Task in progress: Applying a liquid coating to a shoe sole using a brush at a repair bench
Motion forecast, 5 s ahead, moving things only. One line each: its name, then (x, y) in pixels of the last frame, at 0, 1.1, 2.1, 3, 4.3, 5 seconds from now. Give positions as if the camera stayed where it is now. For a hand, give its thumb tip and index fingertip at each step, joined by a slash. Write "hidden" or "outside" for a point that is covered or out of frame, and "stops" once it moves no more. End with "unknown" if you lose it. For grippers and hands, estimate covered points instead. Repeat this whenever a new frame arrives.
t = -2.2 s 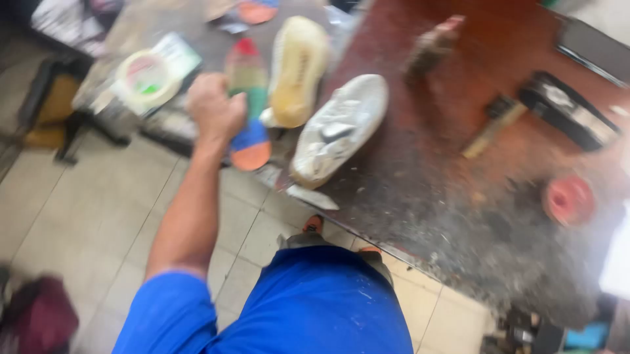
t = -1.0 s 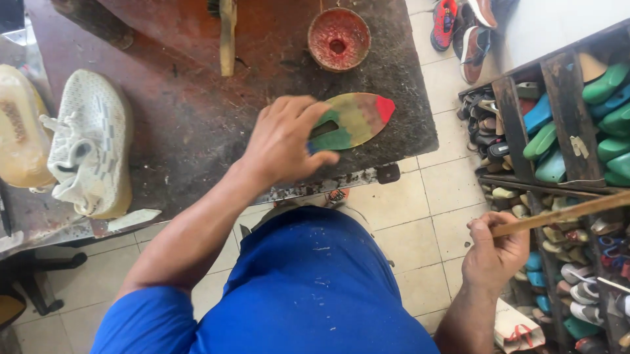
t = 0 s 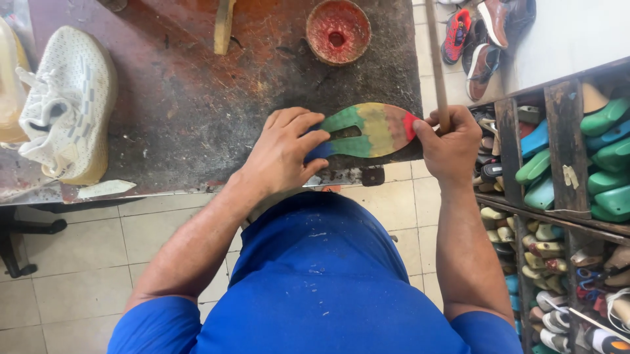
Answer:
rainbow-colored shoe sole: (346, 135) (308, 130) (325, 133) (335, 133) stops
long wooden-handled paintbrush: (437, 61) outside (486, 64) (516, 174) (517, 161) (510, 199)
left hand: (325, 164)/(327, 138) (269, 156)/(271, 140) (281, 167)/(280, 140) (287, 161)/(285, 137) stops
right hand: (418, 120)/(435, 118) (345, 30)/(342, 20) (442, 34)/(442, 37) (425, 130)/(437, 135) (419, 115)/(436, 119) (415, 146)/(423, 154)

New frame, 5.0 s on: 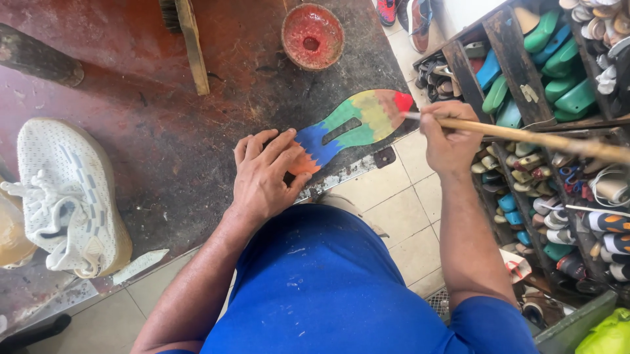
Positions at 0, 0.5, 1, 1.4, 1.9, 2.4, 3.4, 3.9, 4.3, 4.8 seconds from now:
long wooden-handled paintbrush: (522, 136) (525, 126) (525, 109) (482, 62) outside (406, 20) (499, 90) (500, 96) (511, 93) (502, 91)
right hand: (418, 117)/(429, 122) (431, 103)/(447, 103) (410, 86)/(428, 85) (391, 55)/(396, 48) (323, 27)/(325, 23) (368, 2)/(373, 12) (415, 86)/(432, 85) (402, 94)/(417, 94) (417, 92)/(428, 92) (401, 108)/(411, 105)

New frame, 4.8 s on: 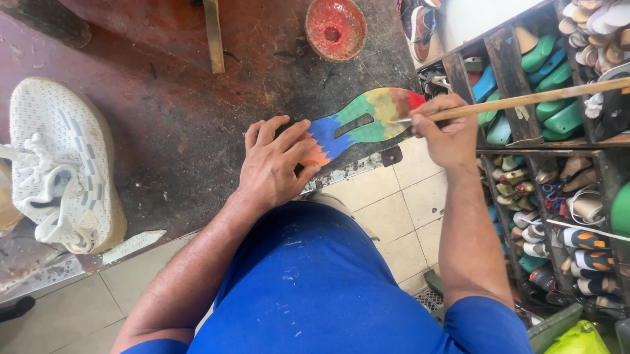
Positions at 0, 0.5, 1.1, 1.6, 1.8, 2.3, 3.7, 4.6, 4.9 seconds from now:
long wooden-handled paintbrush: (517, 101) (516, 167) (515, 133) (517, 89) (504, 92) (526, 101) (522, 183) outside outside
right hand: (414, 109)/(425, 107) (414, 133)/(428, 138) (418, 91)/(431, 95) (417, 80)/(429, 82) (403, 89)/(415, 89) (426, 87)/(437, 89) (425, 117)/(428, 126) (351, 29)/(349, 22) (350, 8)/outside

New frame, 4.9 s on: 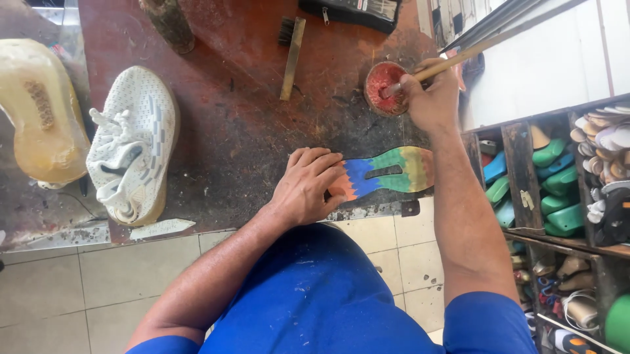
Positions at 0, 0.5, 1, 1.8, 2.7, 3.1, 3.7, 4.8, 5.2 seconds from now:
long wooden-handled paintbrush: (489, 42) (517, 79) (507, 171) (500, 180) (476, 178) (480, 166) (504, 160) (504, 179) (499, 183)
right hand: (407, 78)/(419, 71) (448, 64)/(458, 63) (432, 155)/(449, 154) (424, 150)/(436, 156) (408, 158)/(420, 160) (415, 146)/(430, 150) (437, 142)/(449, 146) (434, 162)/(439, 164) (420, 150)/(423, 153)

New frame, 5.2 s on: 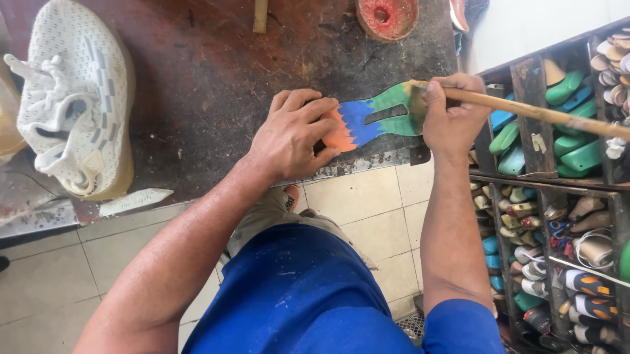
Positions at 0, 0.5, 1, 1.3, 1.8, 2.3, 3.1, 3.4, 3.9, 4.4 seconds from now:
long wooden-handled paintbrush: (527, 110) (503, 123) outside outside outside (537, 114) (542, 114) (531, 163) (540, 169) (537, 134)
right hand: (428, 83)/(432, 86) (396, 96)/(406, 100) (401, 2)/outside outside outside (444, 117)/(460, 112) (444, 108)/(451, 112) (444, 130)/(453, 134) (458, 124)/(461, 129) (447, 118)/(455, 121)

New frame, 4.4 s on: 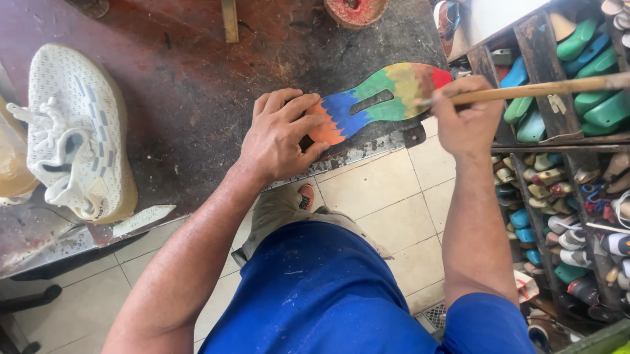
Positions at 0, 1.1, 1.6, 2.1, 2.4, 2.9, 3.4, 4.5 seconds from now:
long wooden-handled paintbrush: (532, 90) (559, 85) (560, 88) (545, 131) (528, 128) outside outside outside
left hand: (324, 144)/(322, 123) (324, 145)/(322, 123) (323, 145)/(322, 123) (323, 145)/(321, 122) (320, 145)/(316, 121) (326, 117)/(304, 57) (357, 42)/outside (358, 48)/outside
right hand: (435, 90)/(442, 92) (468, 69)/(482, 75) (468, 69)/(478, 72) (447, 98)/(452, 103) (414, 82)/(425, 85) outside outside (463, 1)/outside

